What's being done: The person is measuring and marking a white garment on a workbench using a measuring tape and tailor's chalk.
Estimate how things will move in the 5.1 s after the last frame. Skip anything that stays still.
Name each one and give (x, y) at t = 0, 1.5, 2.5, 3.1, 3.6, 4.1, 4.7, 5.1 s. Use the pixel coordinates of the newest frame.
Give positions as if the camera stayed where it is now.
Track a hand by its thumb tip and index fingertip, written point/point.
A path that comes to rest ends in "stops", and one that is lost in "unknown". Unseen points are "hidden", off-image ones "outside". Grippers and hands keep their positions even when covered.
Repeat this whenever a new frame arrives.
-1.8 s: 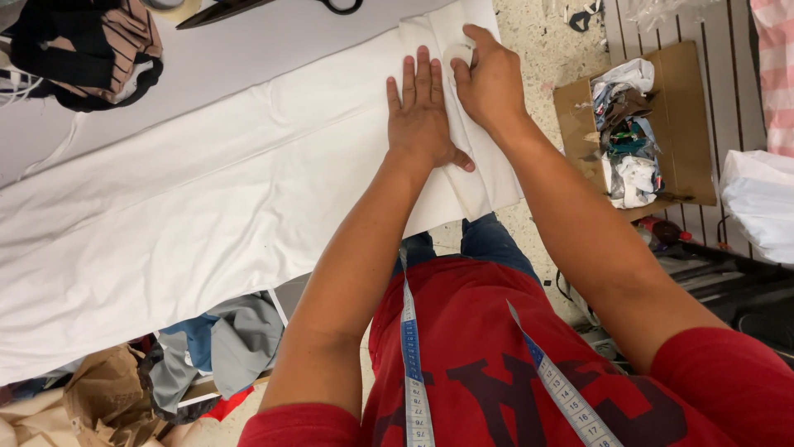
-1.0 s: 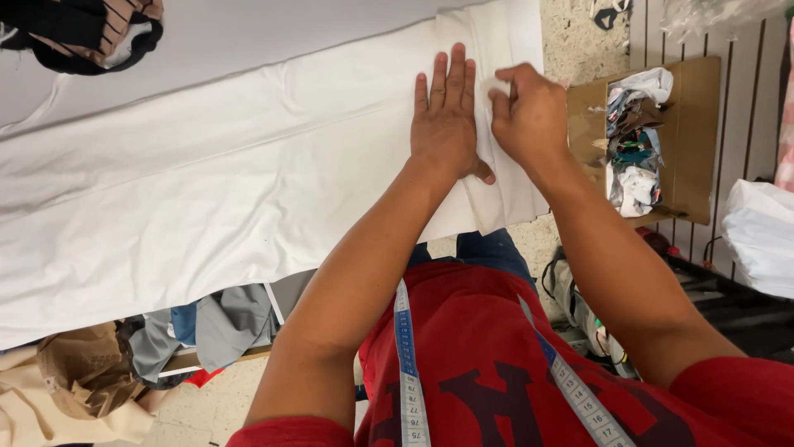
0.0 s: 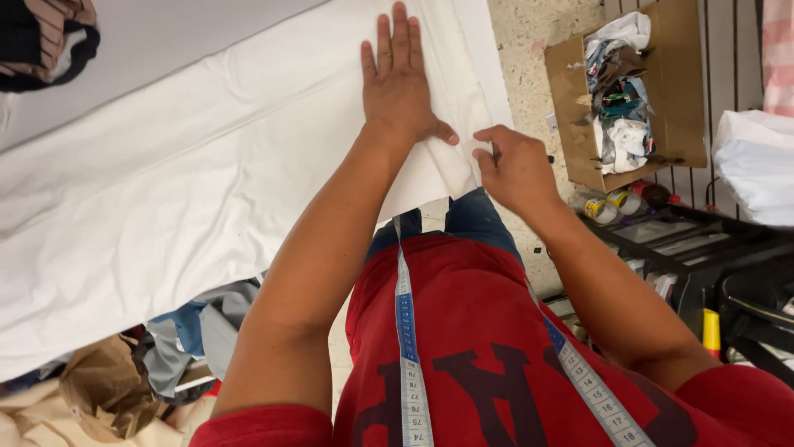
white tailor's chalk: (483, 149) hidden hidden hidden (472, 113) (457, 89) (490, 129) (479, 165)
left hand: (454, 144)/(410, 22) (455, 146)/(410, 23) (453, 137)/(427, 36) (461, 177)/(420, 66) stops
right hand: (482, 152)/(478, 137) (455, 30)/outside (445, 100)/(450, 80) (435, 110)/(456, 77) (470, 121)/(475, 103) (460, 99)/(461, 79) (482, 134)/(486, 116) (478, 166)/(475, 149)

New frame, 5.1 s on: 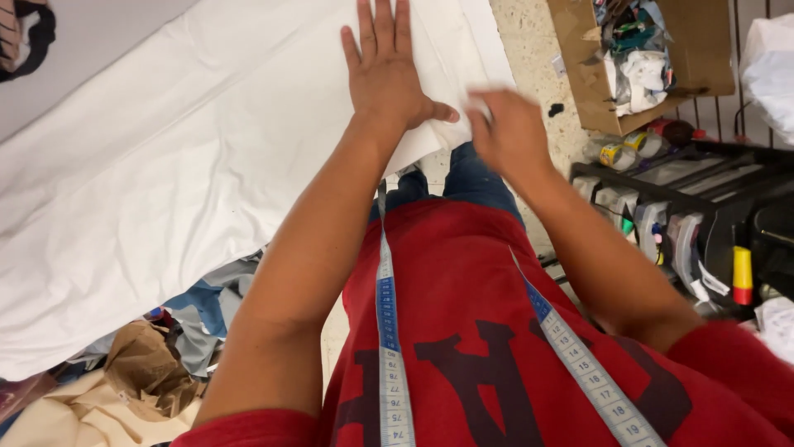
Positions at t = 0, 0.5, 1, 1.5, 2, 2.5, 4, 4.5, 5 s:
white tailor's chalk: (478, 109) (507, 86) hidden hidden hidden hidden hidden hidden hidden
white trousers: (180, 161) (180, 161) (184, 176) (183, 164) (193, 156) (172, 195) (169, 184) (169, 189) (171, 164)
left hand: (461, 119)/(403, 0) (460, 122)/outside (459, 120)/(403, 1) (459, 117)/(400, 4) (459, 115)/outside (444, 137)/(434, 82) (481, 138)/(465, 140) (421, 17)/outside (443, 81)/outside
right hand: (477, 110)/(472, 92) (487, 48)/(497, 50) (437, 71)/(434, 68) (449, 52)/(429, 28) (432, 50)/(413, 25) (432, 55)/(414, 30) (431, 43)/(409, 19) (433, 56)/(409, 18) (433, 48)/(416, 27)

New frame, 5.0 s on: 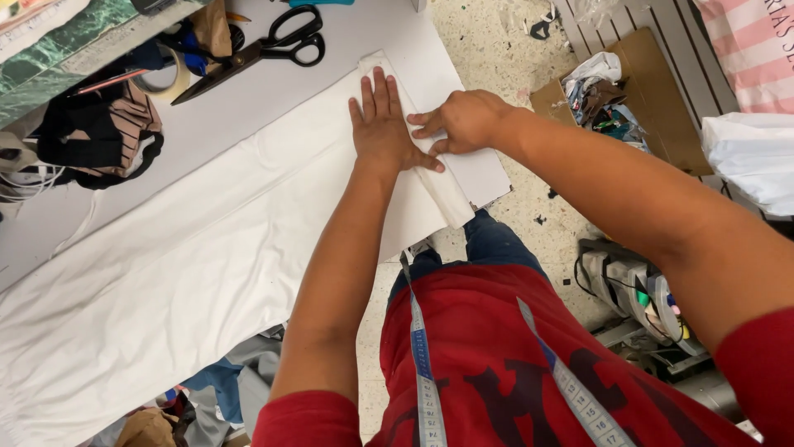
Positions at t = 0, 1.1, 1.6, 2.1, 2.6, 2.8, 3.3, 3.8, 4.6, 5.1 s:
white tailor's chalk: hidden (407, 65) (425, 104) (439, 128) (463, 169) (475, 188) (420, 97) (433, 115) (484, 210) (415, 89)
right hand: (433, 151)/(419, 137) (410, 72)/(409, 49) (424, 105)/(421, 89) (437, 126)/(429, 112) unknown

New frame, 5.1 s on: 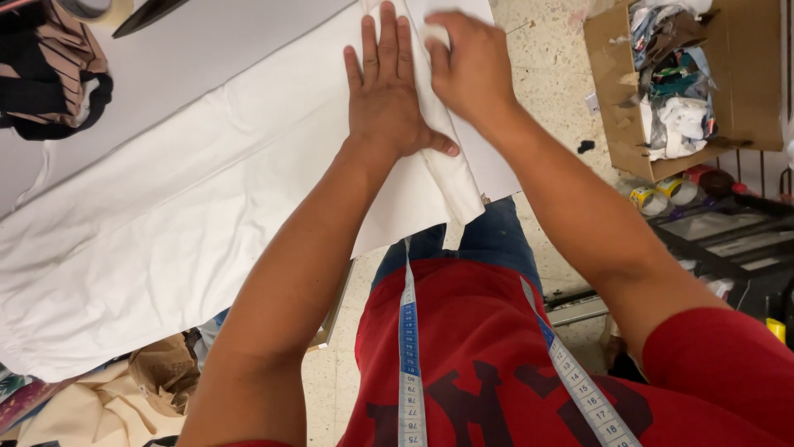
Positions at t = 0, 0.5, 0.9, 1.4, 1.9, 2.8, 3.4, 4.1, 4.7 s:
white tailor's chalk: (435, 35) (524, 129) (587, 197) (636, 115) (497, 99) (491, 61) outside stops
white trousers: (192, 217) (192, 217) (201, 231) (204, 229) (207, 219) stops
silver metal ruler: hidden hidden hidden (435, 109) (442, 106) outside outside outside outside
left hand: (456, 152)/(399, 21) (456, 159)/(400, 25) (452, 154)/(374, 83) (508, 131)/(504, 69) (438, 91)/(419, 97) (501, 181)/(459, 142) (397, 322)/(399, 345) (345, 304)/(345, 297) (412, 314)/(431, 312)

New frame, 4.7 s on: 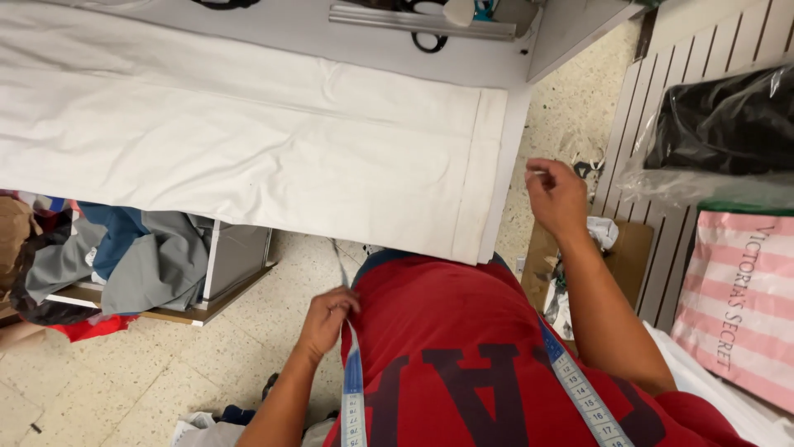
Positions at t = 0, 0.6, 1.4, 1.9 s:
left hand: (348, 302)/(362, 310) (419, 271)/(416, 273) (487, 141)/(477, 138) (484, 199)/(479, 174)
right hand: (531, 176)/(530, 163) (542, 161)/(537, 151) (558, 204)/(554, 193) (510, 122)/(509, 110)

